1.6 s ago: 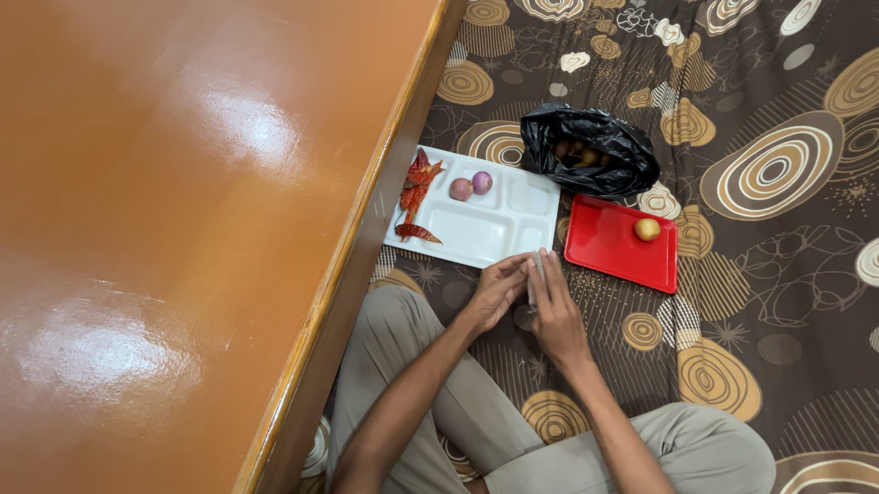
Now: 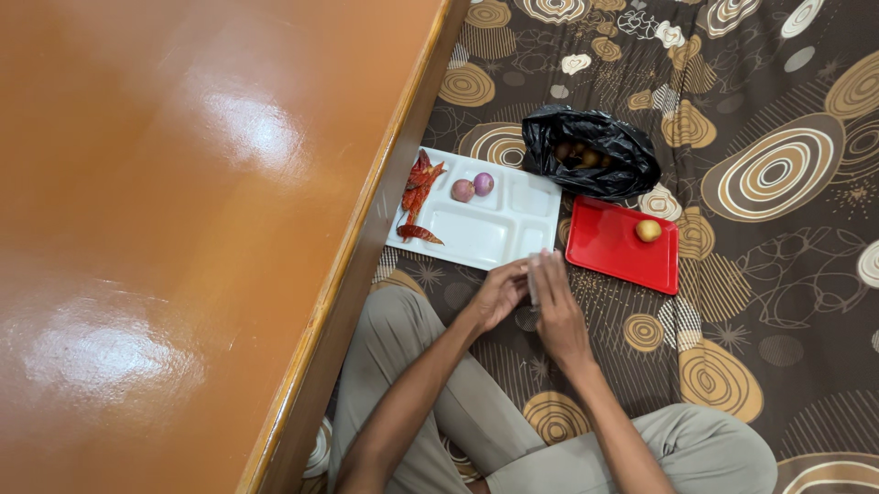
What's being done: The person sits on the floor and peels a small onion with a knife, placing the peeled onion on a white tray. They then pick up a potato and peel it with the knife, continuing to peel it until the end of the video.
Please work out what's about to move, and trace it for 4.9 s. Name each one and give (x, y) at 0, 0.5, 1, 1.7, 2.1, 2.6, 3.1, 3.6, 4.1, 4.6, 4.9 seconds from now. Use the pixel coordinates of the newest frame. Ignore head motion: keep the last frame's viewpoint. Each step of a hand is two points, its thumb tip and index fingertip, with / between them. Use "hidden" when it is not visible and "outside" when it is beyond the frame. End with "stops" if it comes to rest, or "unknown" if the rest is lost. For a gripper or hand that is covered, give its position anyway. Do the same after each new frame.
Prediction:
right hand: (555, 298)/(536, 257) (560, 301)/(548, 254) (558, 299)/(548, 253) (545, 300)/(530, 262) (549, 304)/(532, 263) (545, 304)/(524, 265) (543, 295)/(530, 262) (551, 299)/(536, 260) (559, 298)/(546, 256) (562, 298)/(554, 253) (551, 299)/(535, 261)

